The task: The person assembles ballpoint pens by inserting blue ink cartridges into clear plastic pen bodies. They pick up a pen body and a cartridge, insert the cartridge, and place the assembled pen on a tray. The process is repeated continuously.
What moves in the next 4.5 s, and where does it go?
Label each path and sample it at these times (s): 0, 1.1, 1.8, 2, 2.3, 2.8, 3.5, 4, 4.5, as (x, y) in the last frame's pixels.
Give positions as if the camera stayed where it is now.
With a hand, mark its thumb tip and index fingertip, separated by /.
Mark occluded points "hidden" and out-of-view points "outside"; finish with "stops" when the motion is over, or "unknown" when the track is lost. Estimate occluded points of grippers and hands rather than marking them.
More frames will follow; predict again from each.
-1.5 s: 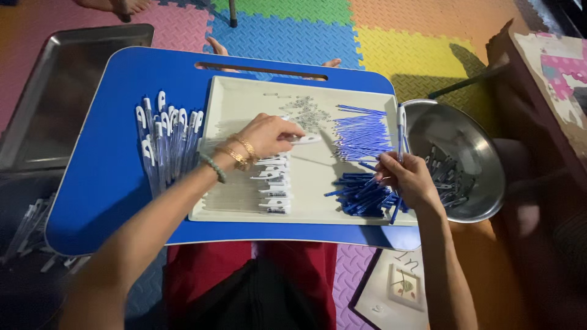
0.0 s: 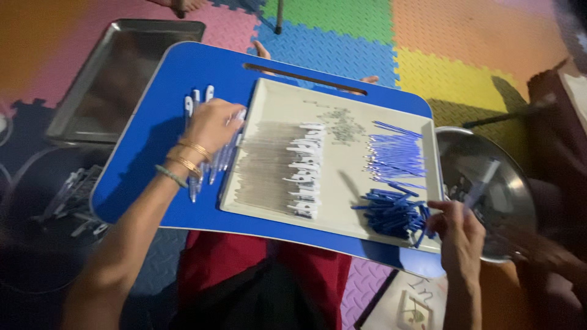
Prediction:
clear pen with white clip and blue button: (477, 191) (456, 204) (372, 222) (357, 214) (355, 217) (359, 223) (372, 209) (381, 193) (451, 188)
clear pen barrel with white clip: hidden (169, 168) (265, 210) (281, 217) (286, 218) (291, 224) (302, 256) (306, 264) (308, 274)
dark blue pen plunger: hidden hidden hidden hidden hidden hidden hidden (343, 223) (387, 210)
left hand: (241, 123)/(244, 110) (190, 169)/(186, 148) (267, 208)/(279, 190) (285, 215)/(297, 196) (291, 217)/(302, 200) (299, 221)/(310, 204) (313, 261)/(333, 221) (311, 271)/(333, 229) (323, 271)/(347, 228)
right hand: (452, 202)/(430, 205) (438, 214)/(406, 227) (319, 221)/(317, 217) (311, 208)/(314, 205) (312, 211)/(314, 205) (314, 211)/(316, 213) (345, 213)/(331, 208) (357, 204)/(349, 212) (415, 199)/(407, 194)

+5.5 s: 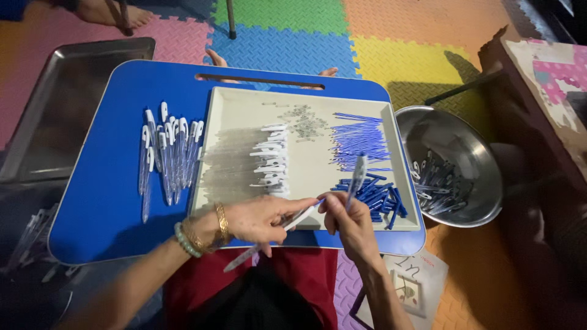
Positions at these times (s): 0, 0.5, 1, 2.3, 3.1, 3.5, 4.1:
clear pen with white clip and blue button: (354, 186) (412, 150) (415, 139) (358, 150) (359, 141) (372, 145) (362, 170)
clear pen barrel with white clip: (271, 237) (277, 171) (313, 148) (232, 135) (252, 127) hidden hidden
thin blue ink cartridge: (321, 201) (355, 168) (369, 154) hidden hidden hidden hidden
left hand: (277, 236)/(309, 196) (283, 179)/(312, 160) (335, 162)/(335, 154) (248, 135)/(257, 119) (266, 126)/(270, 118) (200, 115)/(190, 99) (185, 131)/(185, 131)
right hand: (330, 196)/(318, 199) (388, 151)/(378, 152) (391, 141)/(381, 142) (359, 162)/(366, 166) (360, 157)/(363, 159) (367, 163)/(371, 162) (355, 186)/(351, 183)

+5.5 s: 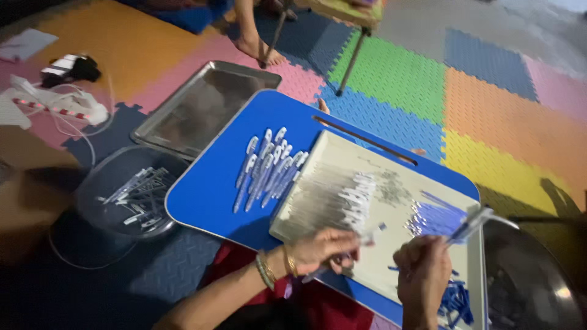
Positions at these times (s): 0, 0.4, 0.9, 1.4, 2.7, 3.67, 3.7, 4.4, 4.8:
clear pen with white clip and blue button: (459, 234) (434, 263) (416, 261) (412, 294) (490, 277) (467, 270) (462, 268) (502, 280) (508, 274)
clear pen barrel with white clip: (339, 257) (342, 239) (345, 242) (344, 240) (363, 285) (396, 241) (395, 238) (377, 205) (387, 213)
left hand: (358, 243)/(366, 251) (350, 224)/(367, 226) (353, 226)/(367, 229) (355, 232)/(364, 226) (390, 271)/(404, 266) (411, 251)/(411, 242) (414, 245)/(412, 240) (386, 221)/(392, 211) (394, 224)/(395, 224)
right hand: (444, 233)/(423, 243) (390, 245)/(387, 245) (371, 239)/(374, 238) (362, 241)/(364, 240) (468, 279)/(460, 280) (436, 250)/(421, 255) (434, 250)/(423, 247) (455, 267)/(446, 260) (463, 263)/(457, 258)

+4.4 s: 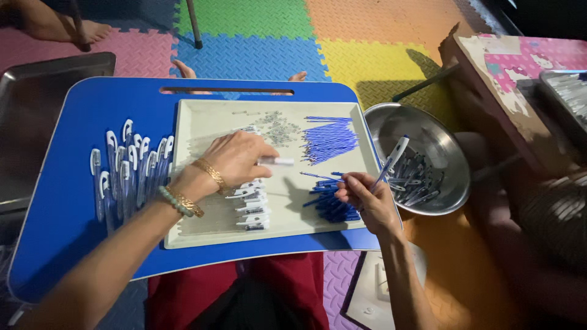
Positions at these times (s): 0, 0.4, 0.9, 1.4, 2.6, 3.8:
clear pen with white clip and blue button: (387, 169) (390, 161) (355, 146) (368, 184) (365, 207) (315, 217)
clear pen barrel with white clip: (257, 161) (277, 160) (262, 131) (216, 157) hidden hidden
clear pen barrel with white clip: hidden hidden hidden hidden (142, 171) (250, 215)
thin blue ink cartridge: (326, 177) (332, 171) (353, 162) (334, 168) stops
left hand: (271, 173)/(275, 159) (287, 168)/(289, 167) (274, 134)/(272, 131) (234, 160)/(237, 152) (163, 145)/(165, 145) (253, 217)/(262, 198)
right hand: (351, 178)/(343, 175) (356, 170)/(351, 167) (350, 155)/(348, 151) (350, 190)/(341, 187) (345, 211)/(335, 210) (270, 208)/(274, 208)

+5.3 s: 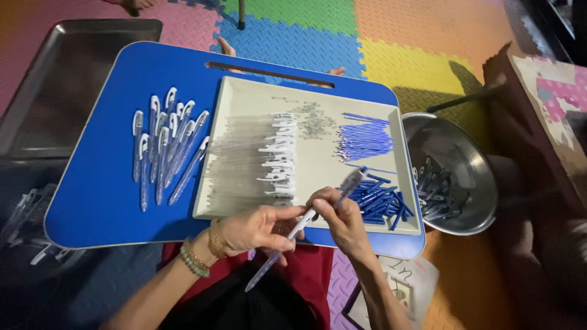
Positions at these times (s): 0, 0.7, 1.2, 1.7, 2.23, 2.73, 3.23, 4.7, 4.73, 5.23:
clear pen with white clip and blue button: (341, 195) (346, 174) (375, 176) (413, 149) (419, 144) (428, 153) (427, 154) hidden hidden hidden
clear pen barrel with white clip: (280, 249) (282, 261) (279, 250) (279, 236) (288, 120) (261, 89) (262, 100) (254, 107) stops
dark blue pen plunger: hidden (336, 207) (323, 192) stops
thin blue ink cartridge: hidden (320, 215) (332, 201) (374, 189) (387, 163) (386, 167) (379, 166) hidden hidden hidden
left hand: (294, 248)/(311, 211) (296, 257)/(318, 215) (294, 248)/(315, 208) (294, 231)/(317, 199) (297, 129)/(304, 122) (275, 87)/(274, 91) (265, 105)/(274, 104) (205, 121)/(207, 123) (206, 121)/(207, 122) (201, 118)/(202, 122)
right hand: (315, 202)/(309, 206) (340, 189)/(347, 206) (352, 185)/(341, 193) (393, 149)/(385, 153) (403, 146)/(397, 149) (411, 155)/(405, 154) (410, 158)/(403, 157) unknown

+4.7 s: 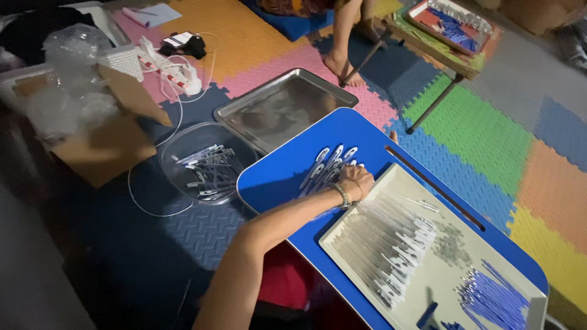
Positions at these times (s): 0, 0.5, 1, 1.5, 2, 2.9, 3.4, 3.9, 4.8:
clear pen with white clip and blue button: hidden hidden outside (469, 311) (471, 313) (495, 315) (503, 287) (486, 318) (460, 310)
clear pen barrel with white clip: hidden (354, 189) (384, 235) (392, 267) (393, 276) (387, 294) outside (369, 320) (387, 269)
dark blue pen plunger: hidden hidden hidden hidden hidden hidden (439, 295) outside hidden
left hand: (364, 184)/(362, 185) (368, 181)/(364, 183) (387, 236)/(404, 224) (397, 266)/(415, 256) (398, 278)/(416, 271) (399, 293)/(414, 288) outside/(424, 309) (388, 322)/(414, 296) (396, 288)/(401, 287)

